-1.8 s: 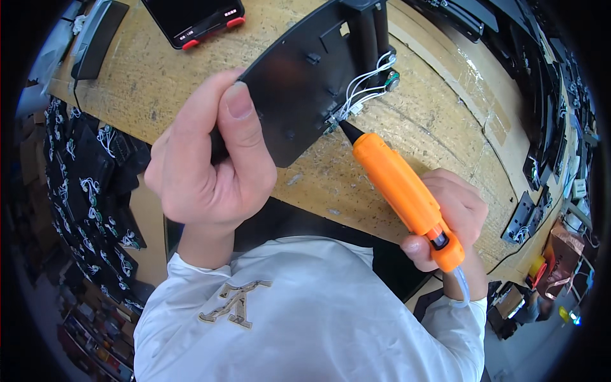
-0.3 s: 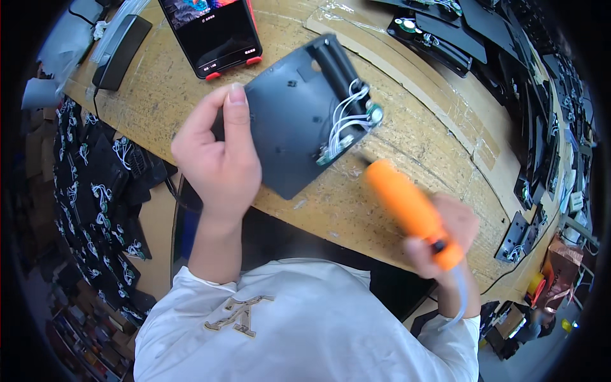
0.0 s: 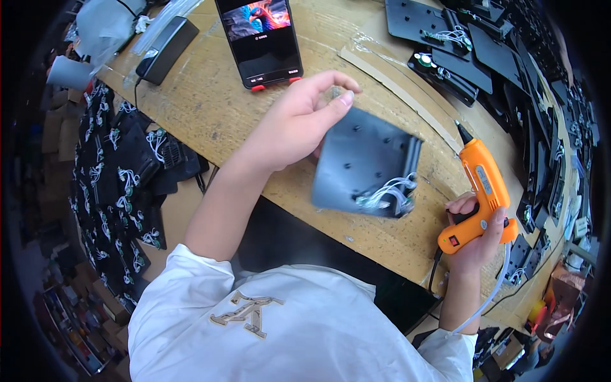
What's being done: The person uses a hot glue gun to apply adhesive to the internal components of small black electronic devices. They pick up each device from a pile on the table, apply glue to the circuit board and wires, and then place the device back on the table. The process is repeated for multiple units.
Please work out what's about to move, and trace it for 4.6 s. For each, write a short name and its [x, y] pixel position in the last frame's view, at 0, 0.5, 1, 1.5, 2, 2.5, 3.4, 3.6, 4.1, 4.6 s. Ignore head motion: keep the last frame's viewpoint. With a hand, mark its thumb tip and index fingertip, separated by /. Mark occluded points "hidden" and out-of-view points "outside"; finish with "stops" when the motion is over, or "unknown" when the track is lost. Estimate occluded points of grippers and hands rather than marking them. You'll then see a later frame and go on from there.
orange hot glue gun: [482, 186] [492, 188] [438, 207] [427, 210] [427, 211] [423, 217] [423, 215] [426, 211] [425, 212] [418, 216]
black plastic panel with circuit board and white wires: [368, 162] [389, 150] [349, 116] [344, 125] stops
left hand: [351, 104]/[357, 99] [366, 201]/[372, 131] [306, 108]/[301, 76] [303, 107]/[295, 75] [305, 104]/[301, 77] unknown
right hand: [505, 209]/[468, 205] [510, 218]/[473, 208] [473, 245]/[433, 215] [451, 248]/[427, 220] [449, 244]/[433, 232] [438, 252]/[439, 242] [433, 252]/[435, 234] [437, 247]/[440, 236] [439, 247]/[437, 233] [397, 252]/[429, 226]

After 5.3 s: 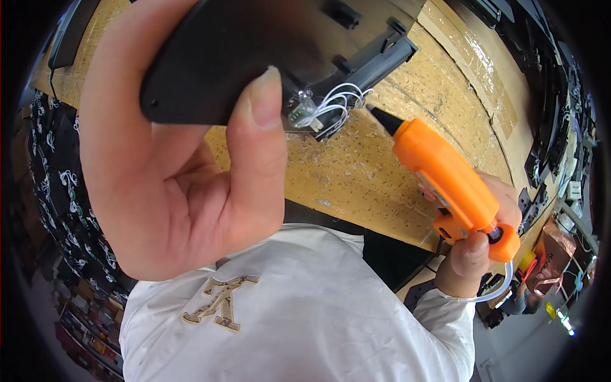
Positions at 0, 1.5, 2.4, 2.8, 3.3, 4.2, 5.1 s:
orange hot glue gun: [447, 177] [439, 179] [475, 112] [478, 110] [468, 124] [515, 126] [520, 129]
black plastic panel with circuit board and white wires: [286, 53] [321, 2] [107, 266] [51, 238] hidden hidden hidden
left hand: [213, 73]/[113, 20] [242, 49]/outside [92, 284]/[84, 274] [59, 261]/[58, 257] [35, 249]/[32, 259] unknown
right hand: [470, 243]/[457, 187] [440, 242]/[450, 206] [508, 146]/[466, 122] [509, 139]/[469, 117] [497, 157]/[455, 120] [537, 152]/[496, 126] [539, 158]/[504, 126]

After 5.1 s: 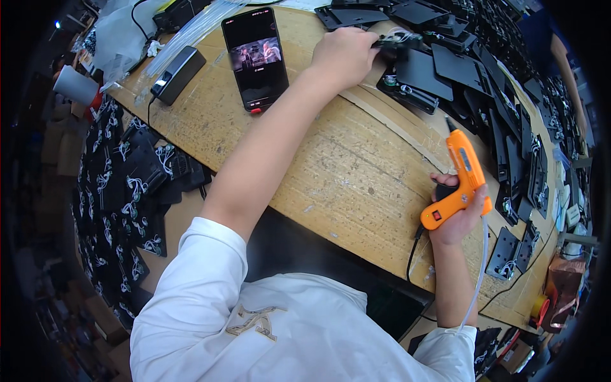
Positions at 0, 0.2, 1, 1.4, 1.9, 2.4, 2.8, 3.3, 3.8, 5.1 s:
orange hot glue gun: [466, 174] [476, 173] [423, 199] [394, 197] [392, 188] [389, 192] [375, 201] [468, 183] [463, 182] [454, 205]
black plastic panel with circuit board and white wires: [393, 44] [383, 57] [325, 123] [323, 132] [320, 137] [313, 129] [312, 128] [338, 155] [359, 145] [348, 156]
left hand: [372, 53]/[373, 41] [367, 67]/[363, 63] [320, 164]/[314, 145] [318, 167]/[311, 155] [318, 168]/[310, 151] [318, 166]/[307, 155] [314, 162]/[307, 149] [308, 125]/[322, 118] [351, 206]/[313, 105] [252, 144]/[269, 111]
right hand: [487, 187]/[454, 176] [495, 185]/[463, 174] [445, 227]/[411, 211] [404, 231]/[399, 214] [397, 218]/[400, 213] [391, 226]/[398, 215] [362, 240]/[386, 216] [491, 209]/[453, 199] [487, 205]/[446, 197] [497, 230]/[443, 218]

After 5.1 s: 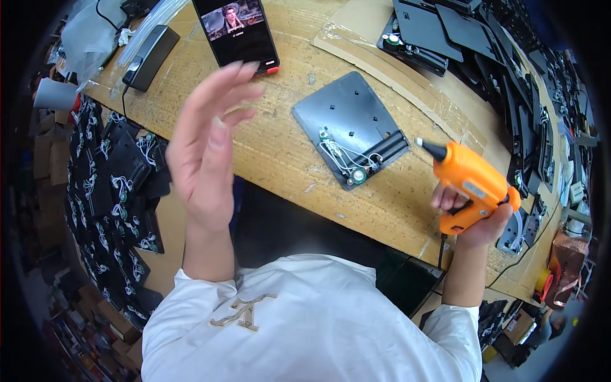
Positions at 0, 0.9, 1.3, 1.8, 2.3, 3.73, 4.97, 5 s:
orange hot glue gun: [473, 181] [460, 141] [471, 140] [451, 122] [451, 122] [451, 122] hidden hidden
black plastic panel with circuit board and white wires: [350, 127] [350, 127] [350, 127] [350, 127] [348, 124] [351, 125] [379, 120] [382, 116]
left hand: [232, 124]/[253, 79] [339, 213]/[346, 183] [312, 187]/[314, 176] [298, 152]/[311, 135] [300, 157]/[311, 140] [301, 157]/[313, 139] [357, 174]/[360, 160] [356, 172]/[359, 159]
right hand: [517, 212]/[460, 196] [459, 151]/[452, 144] [455, 152]/[467, 151] [357, 162]/[375, 147] [363, 145]/[367, 139] [372, 145]/[386, 129] [393, 150]/[406, 111] [396, 147]/[409, 109]

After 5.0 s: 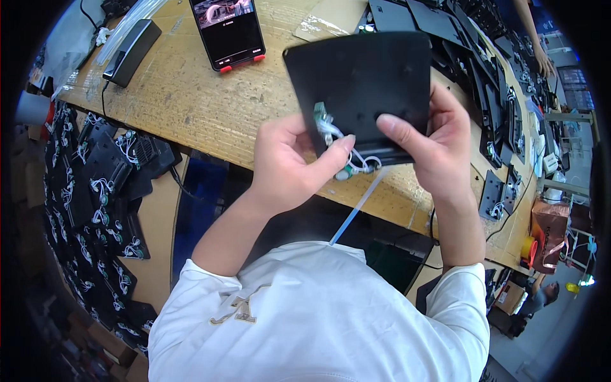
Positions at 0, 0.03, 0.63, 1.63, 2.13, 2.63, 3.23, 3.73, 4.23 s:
orange hot glue gun: hidden hidden [431, 116] [397, 142] [384, 137] stops
black plastic panel with circuit board and white wires: [363, 98] [366, 95] [317, 80] [316, 91] [318, 108] [297, 93] [294, 81] stops
left hand: [349, 145]/[350, 134] [348, 144]/[349, 133] [310, 113]/[309, 111] [303, 114]/[297, 102] [305, 116]/[305, 99] [304, 115]/[298, 102] [298, 101]/[292, 98] [289, 93]/[284, 91] [292, 96]/[285, 96]
right hand: [382, 119]/[390, 86] [384, 116]/[392, 85] [441, 158]/[451, 130] [440, 171]/[395, 169] [416, 165]/[385, 166] [416, 161]/[385, 164] [408, 171]/[380, 163] stops

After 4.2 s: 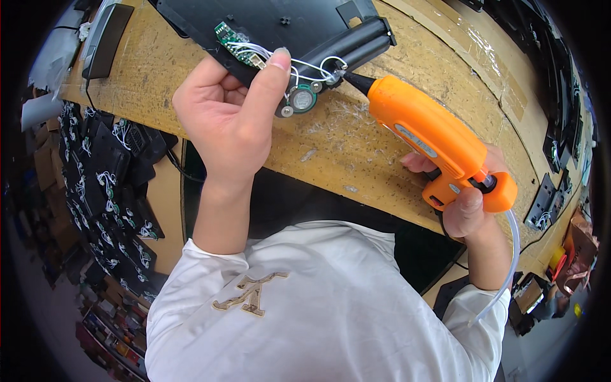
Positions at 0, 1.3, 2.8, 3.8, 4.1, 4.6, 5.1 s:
orange hot glue gun: [430, 132] [430, 144] [411, 152] [455, 110] [457, 101] [473, 95] [474, 91]
black plastic panel with circuit board and white wires: [284, 33] [275, 15] [122, 59] [49, 162] [80, 145] [94, 270] [93, 237]
left hand: [283, 56]/[272, 56] [280, 60]/[278, 56] [133, 126]/[125, 130] [50, 170]/[54, 169] [71, 161]/[74, 161] [97, 282]/[97, 283] [90, 250]/[84, 255]
right hand: [460, 197]/[422, 153] [444, 216]/[432, 163] [401, 185]/[440, 158] [455, 147]/[463, 131] [466, 134]/[458, 123] [487, 123]/[471, 106] [489, 120]/[472, 102]

